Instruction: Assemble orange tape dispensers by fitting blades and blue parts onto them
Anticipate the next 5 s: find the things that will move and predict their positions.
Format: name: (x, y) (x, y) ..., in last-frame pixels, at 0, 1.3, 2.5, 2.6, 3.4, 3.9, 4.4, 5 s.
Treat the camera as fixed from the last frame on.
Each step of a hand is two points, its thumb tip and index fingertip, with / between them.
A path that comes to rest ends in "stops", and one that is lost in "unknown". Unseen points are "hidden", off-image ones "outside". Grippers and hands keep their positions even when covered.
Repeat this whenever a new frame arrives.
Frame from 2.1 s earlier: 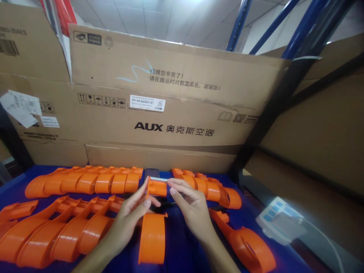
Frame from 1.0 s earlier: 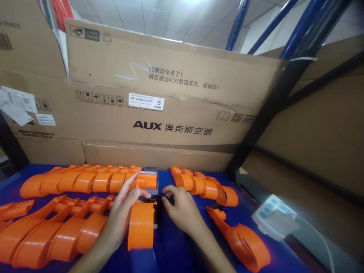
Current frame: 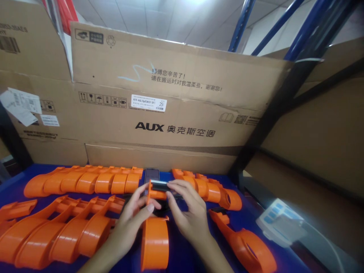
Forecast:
orange tape dispenser body: (155, 230) (144, 238) (147, 235) (147, 235) (149, 237) (148, 236) (151, 247) (146, 252)
serrated metal blade: (159, 183) (150, 189) (151, 189) (150, 188) (151, 190) (150, 189) hidden hidden
black plastic roller: (160, 188) (150, 195) (151, 195) (150, 194) (151, 196) (150, 195) (160, 206) hidden
small blue plastic flap: hidden (184, 209) (169, 195) (167, 197) (161, 207) (160, 207) (168, 221) (160, 220)
left hand: (152, 201)/(150, 183) (153, 201)/(149, 193) (152, 198)/(149, 191) (152, 198)/(149, 191) (153, 199)/(151, 189) (153, 199)/(151, 189) (163, 226)/(163, 192) (161, 211)/(164, 195)
right hand: (171, 192)/(166, 186) (185, 217)/(181, 202) (171, 194)/(174, 197) (169, 199)/(172, 202) (167, 205)/(169, 214) (167, 208)/(171, 213) (172, 204)/(166, 189) (162, 202)/(172, 205)

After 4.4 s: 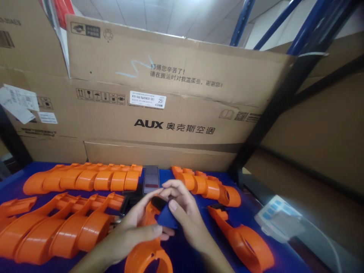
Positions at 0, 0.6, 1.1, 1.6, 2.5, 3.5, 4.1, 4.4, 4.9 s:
orange tape dispenser body: (149, 243) (145, 248) (137, 242) (131, 237) (158, 234) (165, 212) (152, 197) (154, 192) (154, 192)
small blue plastic flap: (167, 217) (159, 216) (143, 202) (130, 190) (146, 198) (144, 198) hidden hidden hidden
blue plastic side cover: hidden hidden hidden (171, 207) (164, 190) (168, 191) (161, 200) (159, 203) (159, 202)
left hand: (161, 222)/(162, 189) (160, 208)/(163, 192) unknown
right hand: (171, 200)/(164, 186) (160, 199)/(170, 201) (145, 231)/(157, 228) (167, 201)/(170, 210) (171, 191)/(167, 194) (171, 194)/(168, 183) (162, 211)/(163, 182) (161, 214)/(160, 187) (161, 215)/(160, 188)

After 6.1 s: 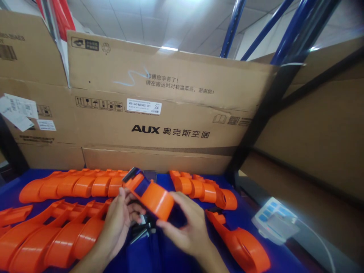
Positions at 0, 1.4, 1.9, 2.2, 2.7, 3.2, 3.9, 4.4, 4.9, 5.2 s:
orange tape dispenser body: (150, 196) (167, 182) stops
orange tape dispenser body: (181, 182) (181, 182) (181, 182) (181, 182) (183, 185) (182, 181) (158, 192) (126, 201) (122, 205) (122, 205)
left hand: (126, 186)/(136, 184) (130, 188)/(138, 191) (131, 189)/(138, 191) (132, 189)/(138, 191) (131, 188)/(137, 190) (132, 188)/(137, 190) (137, 193)/(142, 182) (123, 187)/(136, 188) stops
right hand: (158, 218)/(165, 194) (172, 184)/(177, 172) (188, 183)/(186, 171) (182, 186)/(186, 181) (184, 195)/(182, 177) (184, 193)/(182, 176) (162, 214)/(165, 188) (163, 204)/(157, 201) (145, 228)/(143, 226) (151, 219)/(150, 220)

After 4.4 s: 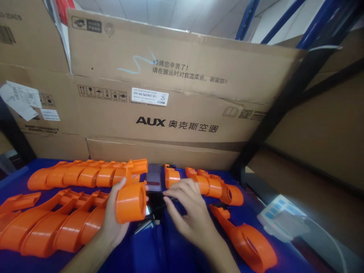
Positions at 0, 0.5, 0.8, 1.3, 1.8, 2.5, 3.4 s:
orange tape dispenser body: (132, 194) (129, 198) (129, 199) (141, 213) (141, 224) (145, 225) (148, 227)
serrated metal blade: hidden hidden (149, 214) (173, 186) (173, 182) (171, 182) (169, 183)
left hand: (128, 179)/(141, 181) (127, 178)/(139, 182) (127, 179)/(139, 183) (143, 190)/(145, 190) (146, 189)/(151, 195) (146, 189)/(151, 190) (147, 191)/(150, 185)
right hand: (169, 198)/(162, 195) (149, 220)/(148, 218) (155, 211)/(154, 212) (181, 183)/(182, 188) (181, 179)/(179, 178) (178, 181)/(177, 181) (176, 183)/(175, 183)

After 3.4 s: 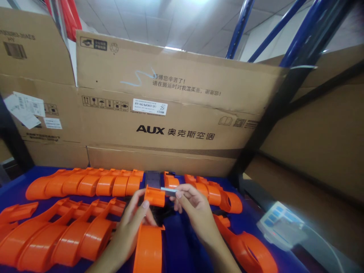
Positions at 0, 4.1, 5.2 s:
right hand: (176, 190)/(175, 190) (155, 231)/(154, 227) (142, 228)/(152, 222)

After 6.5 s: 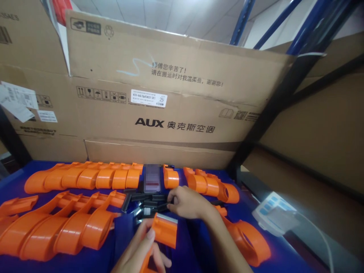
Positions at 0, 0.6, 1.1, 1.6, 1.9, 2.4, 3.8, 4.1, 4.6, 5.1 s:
orange tape dispenser body: (158, 249) (152, 242) (156, 211) (156, 223) (155, 228) (149, 232) (152, 228) stops
serrated metal blade: (167, 218) (160, 207) (158, 171) (159, 180) (156, 181) (153, 185) stops
black plastic roller: (164, 206) (175, 194) (168, 177) (160, 184) (157, 187) (153, 192) stops
small blue plastic flap: hidden hidden hidden hidden hidden (189, 205) (170, 190) (170, 193) (165, 197) (163, 200)
left hand: (153, 224)/(163, 223) (148, 215)/(155, 211) (152, 180)/(152, 174) (152, 190)/(152, 182) (158, 197)/(157, 190) stops
right hand: (172, 205)/(170, 206) (175, 191)/(175, 194) (176, 182)/(175, 177) (169, 189)/(166, 184) (173, 186)/(167, 178) (191, 205)/(195, 204) (169, 188)/(170, 190) (167, 191)/(173, 201) (165, 195)/(173, 207) (164, 198)/(169, 211)

